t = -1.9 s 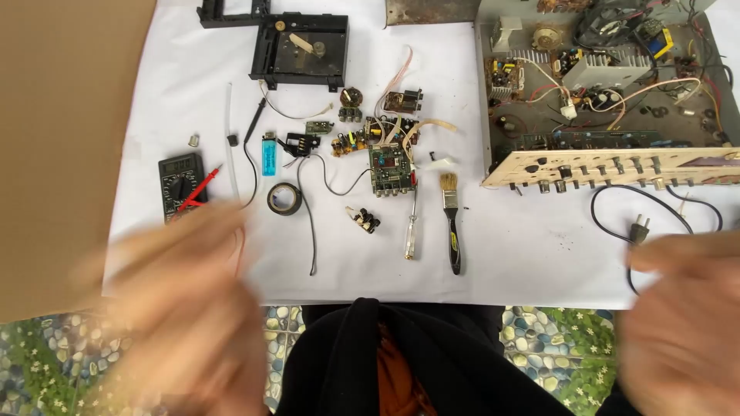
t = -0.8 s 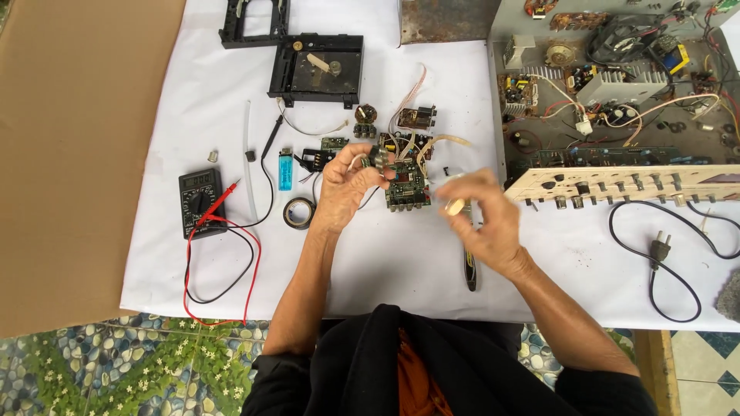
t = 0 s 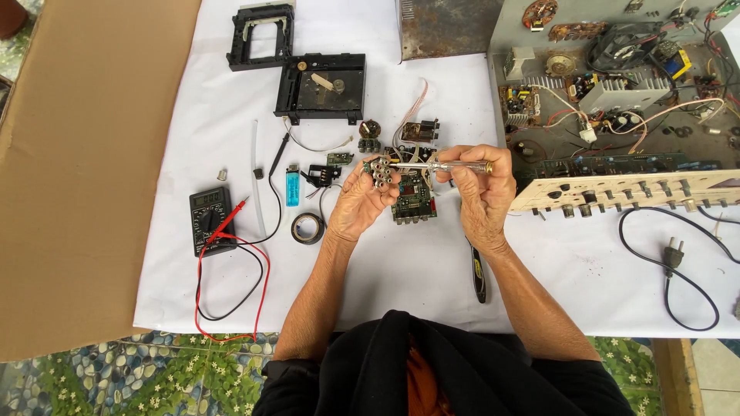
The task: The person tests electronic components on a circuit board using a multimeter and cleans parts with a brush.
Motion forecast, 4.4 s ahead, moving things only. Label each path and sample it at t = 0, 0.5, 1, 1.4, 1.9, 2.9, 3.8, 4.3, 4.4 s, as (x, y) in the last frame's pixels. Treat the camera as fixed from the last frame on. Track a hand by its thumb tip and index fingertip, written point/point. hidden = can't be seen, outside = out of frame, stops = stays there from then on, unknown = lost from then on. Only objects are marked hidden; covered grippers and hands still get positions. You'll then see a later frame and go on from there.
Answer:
clear test pen screwdriver: (445, 166) (430, 181) (426, 187) (418, 185) (430, 191) (435, 193) (431, 201) stops
left hand: (367, 175)/(381, 157) (365, 174)/(374, 164) (364, 173)/(376, 164) (371, 173)/(379, 159) (382, 176)/(388, 163) (380, 186)/(391, 169) (390, 185)/(394, 160) (394, 189)/(395, 162) (394, 190)/(393, 163)
right hand: (458, 164)/(466, 160) (439, 187)/(451, 181) (434, 194)/(446, 186) (426, 193)/(426, 185) (433, 197)/(436, 185) (447, 200)/(456, 198) (441, 207)/(448, 207) stops

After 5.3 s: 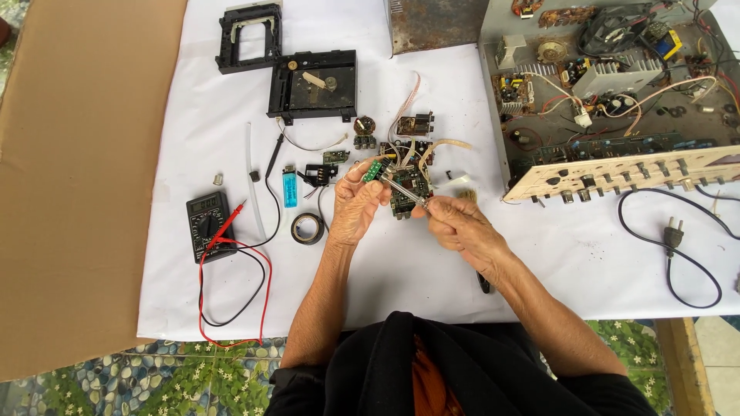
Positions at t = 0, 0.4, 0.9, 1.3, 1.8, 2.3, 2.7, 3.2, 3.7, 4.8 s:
small green connector board with RCA jacks: (376, 171) (372, 168) (370, 167) (367, 165) (359, 163) (369, 167) (368, 167) (360, 164) (366, 166) (370, 174)
clear test pen screwdriver: (414, 198) (414, 197) (409, 197) (415, 198) (417, 199) (410, 199) (407, 199) (408, 200) (424, 192) (437, 189)
left hand: (380, 184)/(373, 164) (373, 181)/(366, 162) (369, 181)/(363, 162) (367, 176)/(364, 160) (352, 171)/(351, 161) (367, 176)/(367, 163) (368, 175)/(365, 161) (353, 174)/(354, 161) (356, 173)/(363, 161) (376, 182)/(371, 160)
right hand: (434, 202)/(419, 208) (422, 203)/(423, 214) (418, 203)/(423, 212) (420, 206)/(421, 189) (422, 204)/(424, 195) (416, 207)/(418, 196) (418, 192)/(425, 222) (410, 208)/(416, 194) (434, 198)/(441, 191) (453, 193)/(457, 188)

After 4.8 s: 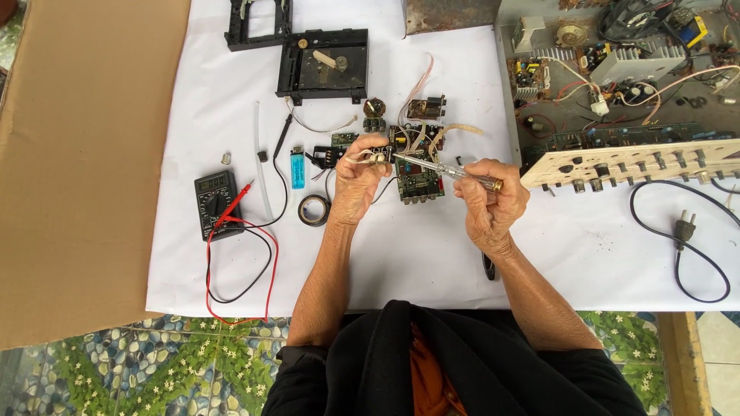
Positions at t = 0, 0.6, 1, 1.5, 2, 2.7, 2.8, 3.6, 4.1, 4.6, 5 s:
small green connector board with RCA jacks: (380, 155) (376, 157) (381, 163) (382, 164) (379, 162) (386, 163) (385, 162) (382, 159) (383, 162) (386, 173) (386, 173)
clear test pen screwdriver: (449, 171) (428, 185) (430, 190) (424, 194) (426, 196) (432, 198) (434, 197) (427, 193) (432, 188) (450, 182) (445, 187)
left hand: (386, 163)/(382, 141) (374, 165)/(377, 134) (372, 166)/(383, 140) (374, 167)/(386, 141) (370, 165)/(385, 141) (377, 170)/(394, 140) (376, 169)/(393, 140) (371, 165)/(382, 136) (374, 170)/(388, 137) (372, 174)/(396, 146) (373, 178)/(398, 147)
right hand: (466, 176)/(470, 171) (438, 193)/(443, 186) (439, 203)/(444, 194) (433, 206)/(438, 199) (434, 211)/(439, 203) (441, 210)/(446, 203) (444, 210)/(448, 203) (434, 203)/(439, 197) (440, 198)/(448, 193) (470, 184)/(469, 182) (461, 192)/(463, 188)

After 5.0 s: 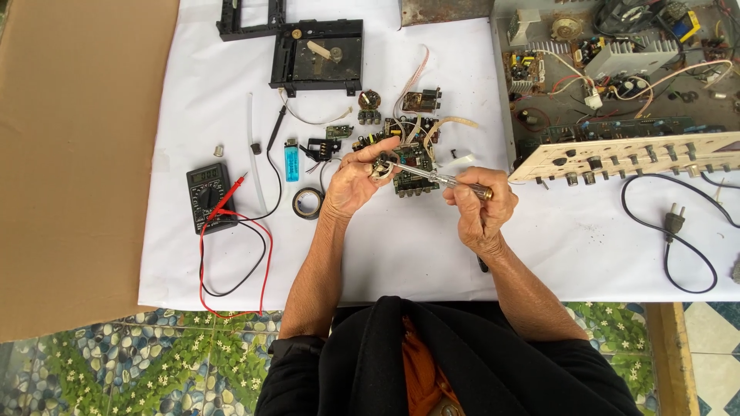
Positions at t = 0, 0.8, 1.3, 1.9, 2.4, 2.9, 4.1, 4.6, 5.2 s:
small green connector board with RCA jacks: (383, 165) (331, 135) (389, 155) (376, 161) (377, 164) (375, 165) (379, 153) stops
clear test pen screwdriver: (442, 179) (432, 178) (455, 163) (448, 168) (442, 196) (459, 220) (445, 220) (420, 228) (423, 228)
left hand: (369, 169)/(395, 140) (323, 143)/(326, 116) (381, 159)/(386, 139) (364, 154)/(370, 146) (368, 142)/(370, 137) (368, 177)/(371, 161) (370, 160)/(375, 150) (376, 156)/(376, 144) (377, 153)/(376, 154)
right hand: (458, 184)/(459, 180) (437, 174)/(441, 173) (475, 159)/(475, 158) (463, 164)/(465, 163) (447, 190)/(449, 188) (469, 217)/(469, 214) (453, 217)/(454, 213) (440, 233)/(436, 228) (441, 236)/(442, 231)

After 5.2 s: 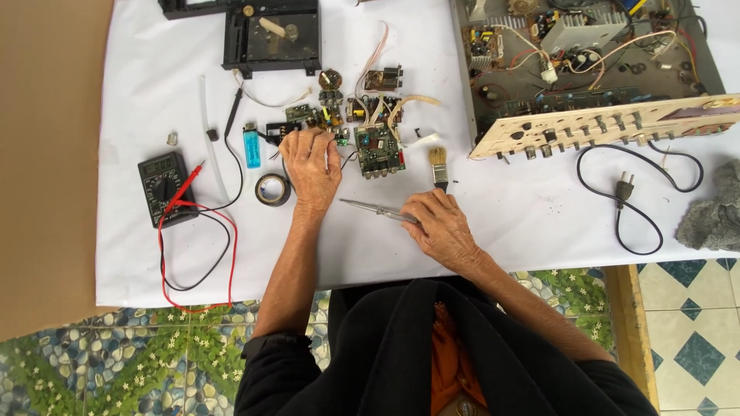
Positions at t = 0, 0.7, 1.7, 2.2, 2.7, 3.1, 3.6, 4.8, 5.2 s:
paintbrush with black and yellow handle: (441, 179) (442, 191) (451, 182) (632, 121) (598, 40) outside (412, 8) (475, 163) (467, 168)
left hand: (333, 139)/(332, 139) (385, 175)/(374, 162) (385, 172)/(377, 160) (481, 204)/(497, 201) (489, 212)/(524, 220) (498, 229)/(539, 237) (515, 285)/(540, 265) (195, 189)/(172, 176) (209, 205)/(205, 193)
right hand: (402, 219)/(402, 213) (433, 228)/(437, 213) (469, 218)/(472, 210) (598, 139)/(597, 127) unknown

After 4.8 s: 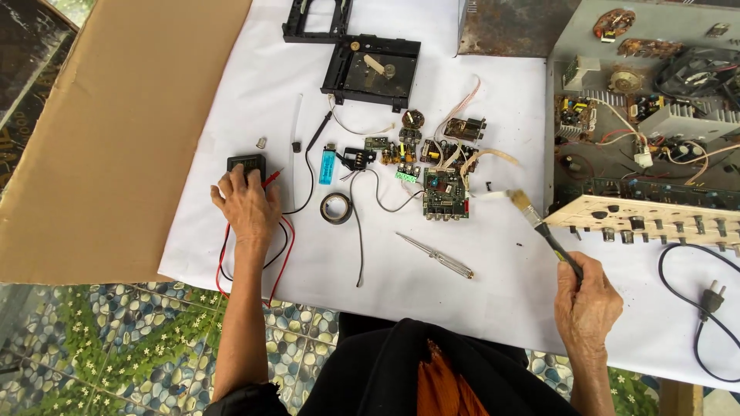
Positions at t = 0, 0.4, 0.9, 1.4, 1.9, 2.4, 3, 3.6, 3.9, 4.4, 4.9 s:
paintbrush with black and yellow handle: (543, 229) (533, 232) (530, 235) (530, 236) (515, 216) (533, 249) stops
black digital multimeter with test leads: (245, 176) (251, 188) (256, 183) (272, 168) (352, 152) (433, 203) (424, 197) (435, 213) (428, 214) stops
left hand: (271, 189)/(257, 173) (280, 207)/(280, 196) (275, 190)/(240, 170) (300, 178)/(241, 137) (389, 160)/(301, 102) (449, 200)/(435, 163) (423, 178)/(424, 153) (389, 197)/(440, 166) (386, 209)/(425, 170) (368, 213)/(436, 170) (366, 208)/(435, 171)
right hand: (567, 265)/(572, 257) (556, 265)/(561, 259) (551, 265)/(555, 261) (544, 263)/(552, 259) (498, 253)/(504, 235) (449, 202)/(434, 185) (463, 208)/(469, 181) (431, 217)/(447, 225) (434, 215)/(443, 229) (433, 228)/(439, 240) (436, 228)/(440, 239)

